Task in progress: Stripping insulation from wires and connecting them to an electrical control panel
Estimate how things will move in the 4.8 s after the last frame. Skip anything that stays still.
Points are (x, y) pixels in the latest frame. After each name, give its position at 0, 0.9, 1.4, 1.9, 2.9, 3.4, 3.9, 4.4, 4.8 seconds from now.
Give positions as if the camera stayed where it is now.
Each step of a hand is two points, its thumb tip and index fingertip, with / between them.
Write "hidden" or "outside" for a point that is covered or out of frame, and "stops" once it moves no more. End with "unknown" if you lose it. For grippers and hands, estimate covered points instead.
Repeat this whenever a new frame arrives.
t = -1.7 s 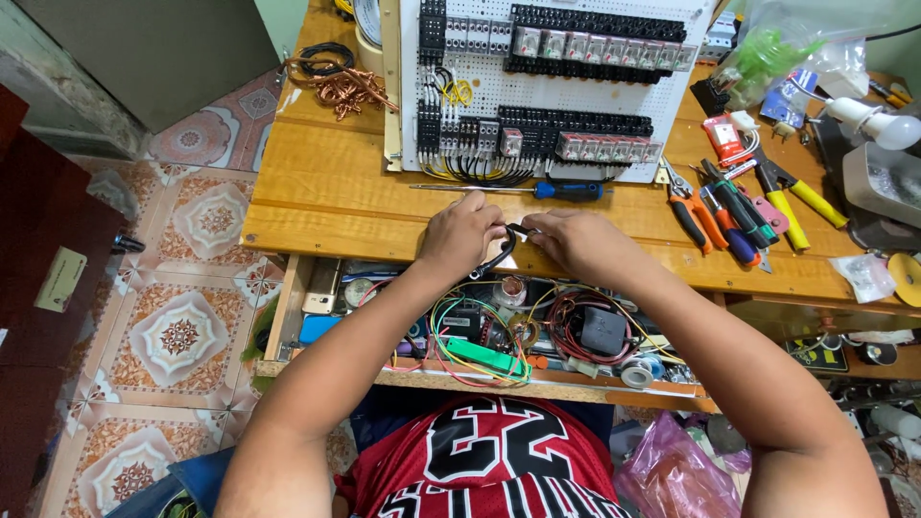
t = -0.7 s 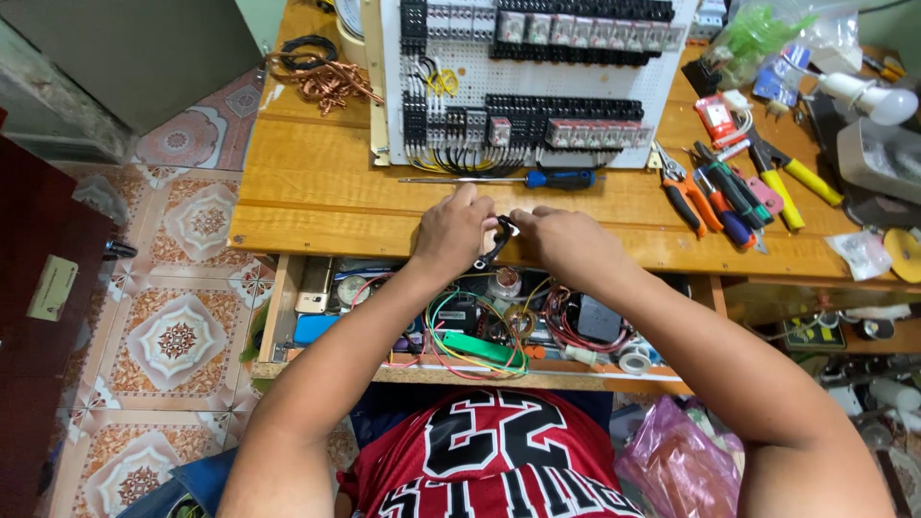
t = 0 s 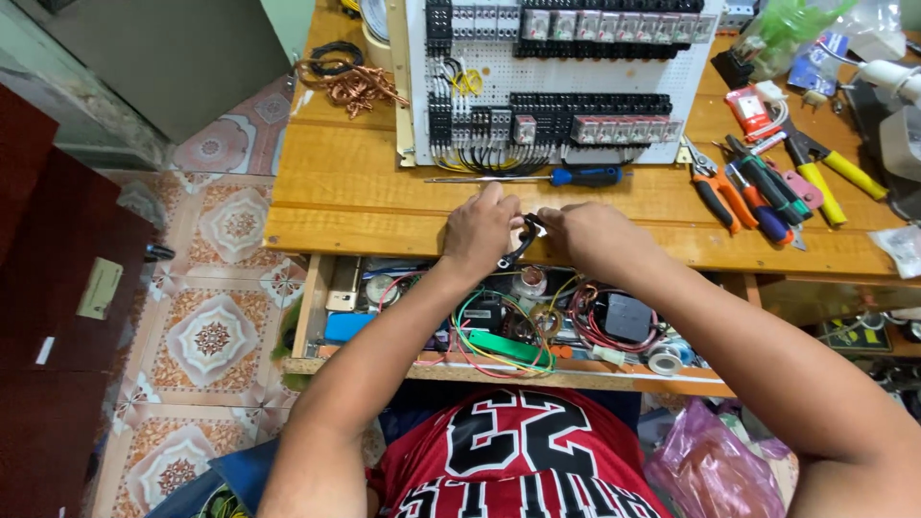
right hand: (548, 240)/(552, 231) (550, 235)/(555, 233) (553, 239)/(551, 232) (560, 246)/(556, 237) (545, 227)/(559, 226) (544, 226)/(566, 231) (559, 237)/(553, 222) (565, 244)/(549, 221) (567, 249)/(553, 231)

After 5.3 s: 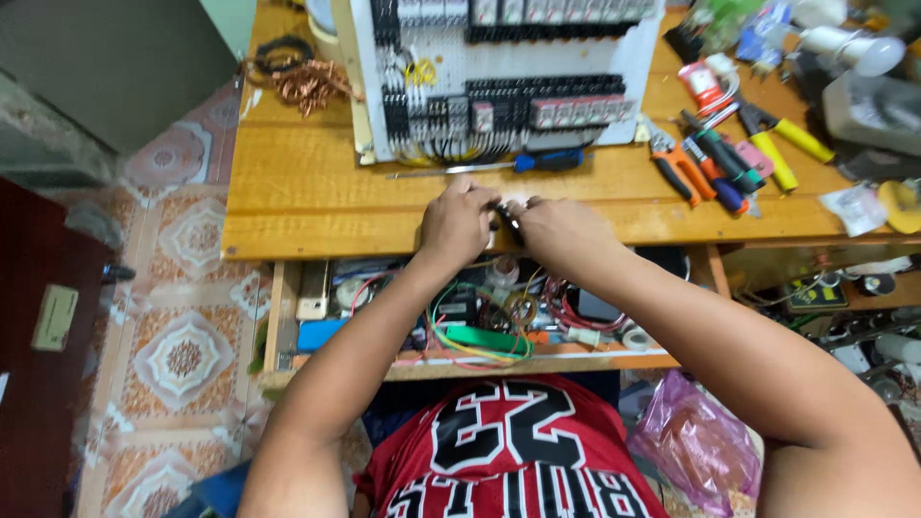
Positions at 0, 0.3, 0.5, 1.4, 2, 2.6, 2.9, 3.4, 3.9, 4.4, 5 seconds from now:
short black insulated cable: (504, 213) (489, 205) (490, 205) (494, 209) (498, 213) (503, 215) (505, 215) (505, 219) (507, 219) (495, 198) (466, 170)
silver utility knife: hidden hidden hidden hidden hidden hidden hidden (536, 244) (540, 244) (575, 200) (614, 206)
left hand: (486, 213)/(495, 202) (480, 213)/(481, 205) (482, 209)/(490, 203) (485, 209)/(488, 203) (484, 210)/(488, 203) (485, 210)/(489, 205) (485, 209)/(489, 204) (485, 210)/(489, 205) (486, 210)/(488, 203) (474, 199)/(474, 191) (472, 182)/(460, 163)
right hand: (532, 224)/(523, 217) (519, 215)/(518, 213) (519, 219)/(517, 211) (535, 232)/(512, 209) (547, 249)/(523, 219) (561, 259)/(535, 226) (566, 262)/(538, 230) (571, 270)/(544, 234) (576, 279)/(555, 247) (584, 214)/(577, 197) (472, 212)/(479, 222)

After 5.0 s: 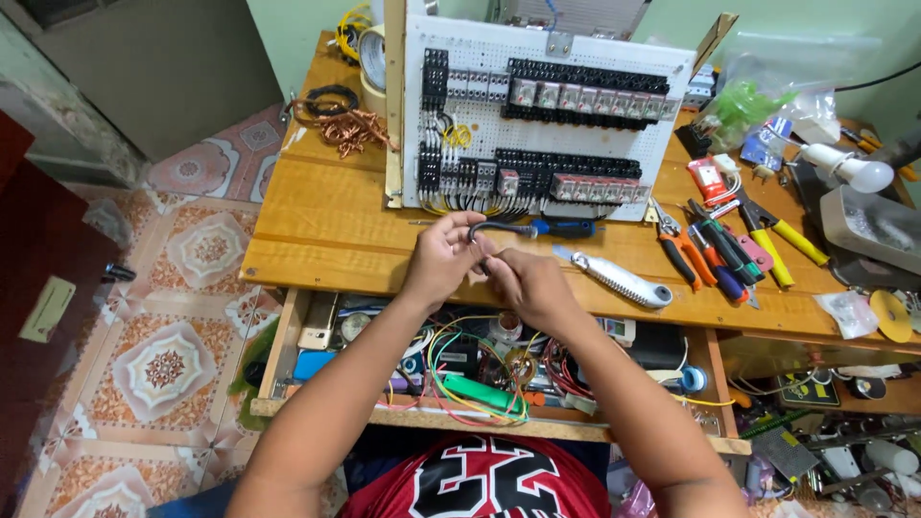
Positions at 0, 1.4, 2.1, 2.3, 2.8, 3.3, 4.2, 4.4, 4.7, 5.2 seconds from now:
short black insulated cable: (486, 226) (495, 243) (520, 262) (517, 258) (502, 261) (498, 270) (512, 265) (508, 274) (513, 282) (519, 292)
left hand: (490, 237)/(480, 218) (490, 262)/(501, 234) (511, 269)/(521, 255) (508, 268)/(522, 252) (512, 274)/(506, 252) (520, 281)/(508, 260) (526, 276)/(521, 274) (533, 293)/(523, 286) (530, 300)/(523, 303) (534, 308)/(531, 320)
right hand: (488, 265)/(492, 275) (519, 279)/(512, 286) (493, 296)/(505, 292) (500, 292)/(507, 292) (497, 294)/(520, 304) (506, 303)/(534, 314) (521, 286)/(538, 309) (529, 288)/(551, 313) (550, 297)/(572, 315) (571, 298)/(586, 311)

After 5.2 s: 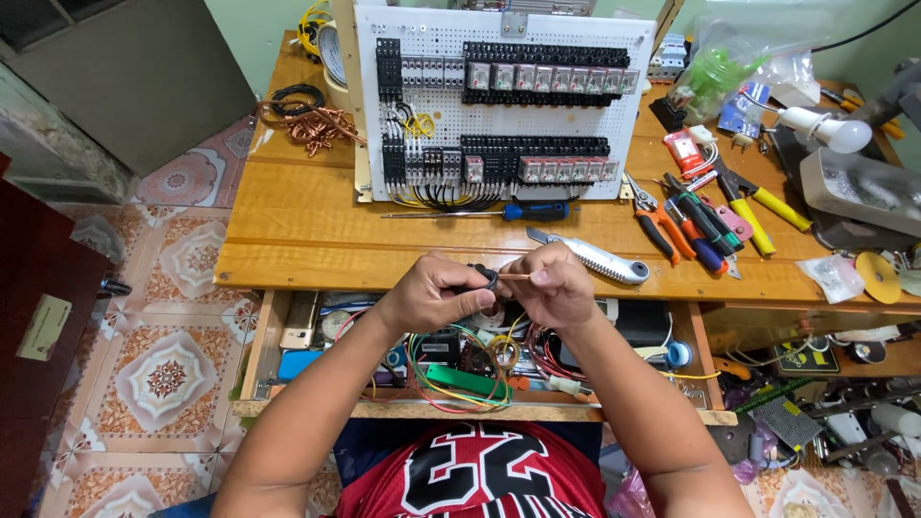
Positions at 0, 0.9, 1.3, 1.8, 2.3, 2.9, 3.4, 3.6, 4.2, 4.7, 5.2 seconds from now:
short black insulated cable: (482, 278) (477, 237) (471, 237) (455, 235) (461, 246) (471, 249) (473, 253) stops
silver utility knife: (596, 259) (596, 259) (596, 259) (596, 259) (596, 259) (596, 259) (596, 259) (570, 251) (534, 257) (498, 261) (495, 264)
left hand: (495, 293)/(494, 304) (460, 242)/(474, 246) (456, 229)/(473, 253) (472, 244)/(472, 231) (476, 256)/(471, 240) (471, 253)/(466, 241) (467, 258)/(461, 248) (470, 261)/(464, 250) (468, 263)/(460, 254) stops
right hand: (535, 280)/(553, 292) (459, 305)/(469, 297) (457, 303)/(465, 297) (454, 284)/(462, 266) (493, 246)/(487, 241) (488, 245)/(485, 242) (554, 238)/(553, 220) (564, 270)/(566, 233) (542, 267)/(524, 243) (521, 272)/(497, 258) (523, 276)/(502, 262)

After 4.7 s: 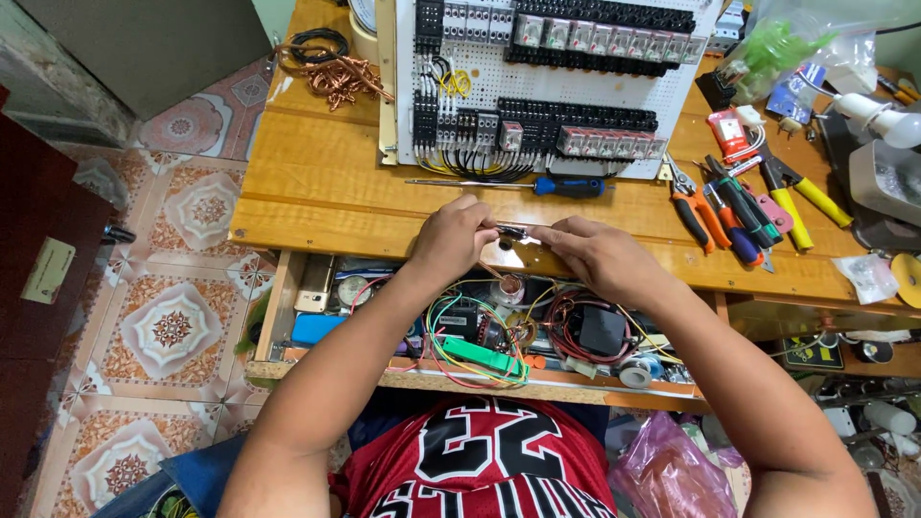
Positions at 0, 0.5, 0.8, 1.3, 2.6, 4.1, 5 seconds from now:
short black insulated cable: (504, 230) (505, 232) (507, 233) (506, 233) (507, 236) (506, 237) (523, 243)
silver utility knife: (534, 237) (530, 239) (531, 239) (531, 238) (582, 235) (620, 244) (620, 244)
left hand: (495, 237)/(487, 229) (494, 236)/(487, 229) (495, 238)/(487, 232) (492, 237)/(487, 235) (497, 239)/(490, 231) (507, 240)/(490, 239) (514, 250)/(502, 258)
right hand: (555, 250)/(530, 234) (556, 255)/(535, 238) (560, 256)/(535, 241) (565, 255)/(536, 238) (590, 248)/(576, 224) (522, 230)/(520, 243) (531, 230)/(534, 267)

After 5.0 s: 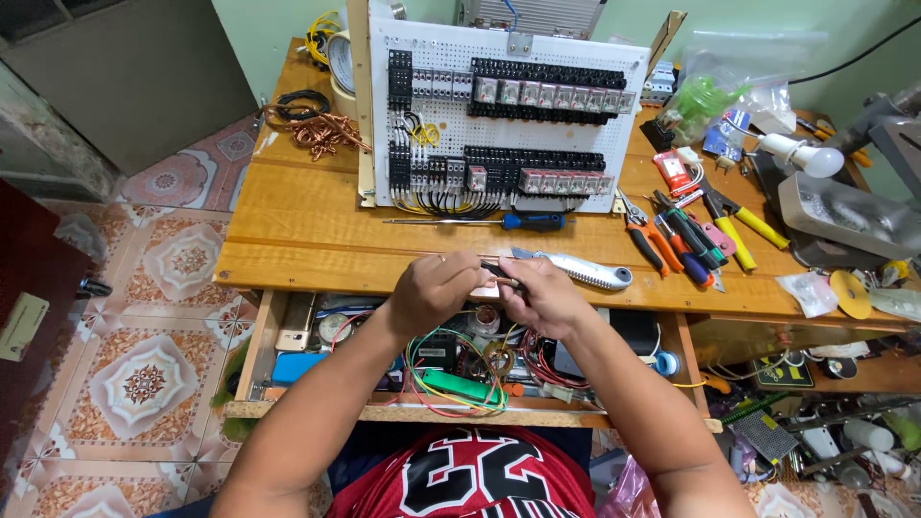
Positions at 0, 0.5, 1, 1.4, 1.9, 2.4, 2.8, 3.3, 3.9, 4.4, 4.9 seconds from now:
short black insulated cable: (494, 270) (486, 255) (509, 266) (505, 268) (524, 272) (482, 263) (256, 92) (204, 93) hidden hidden hidden
bare copper wire: (501, 282) (472, 297) (482, 307) (471, 296) (415, 253) (402, 211) (356, 195) (326, 188) (412, 216) (441, 207) (310, 123)
left hand: (485, 276)/(474, 284) (474, 255)/(465, 252) (484, 260)/(484, 268) (474, 249)/(475, 253) (387, 201)/(403, 198) (374, 191)/(383, 174) (340, 182)/(346, 171) (361, 208)/(361, 216) (420, 217)/(414, 204) (454, 243)/(458, 234) (296, 124)/(310, 129)
right hand: (501, 259)/(505, 293) (511, 290)/(481, 251) (498, 267)/(502, 256) (492, 268)/(494, 260) (520, 264)/(525, 249) (499, 266)/(502, 249) (263, 93)/(256, 81) (209, 64)/(189, 36) (402, 156)/(396, 146) (498, 236)/(492, 224) (481, 283)/(474, 278)

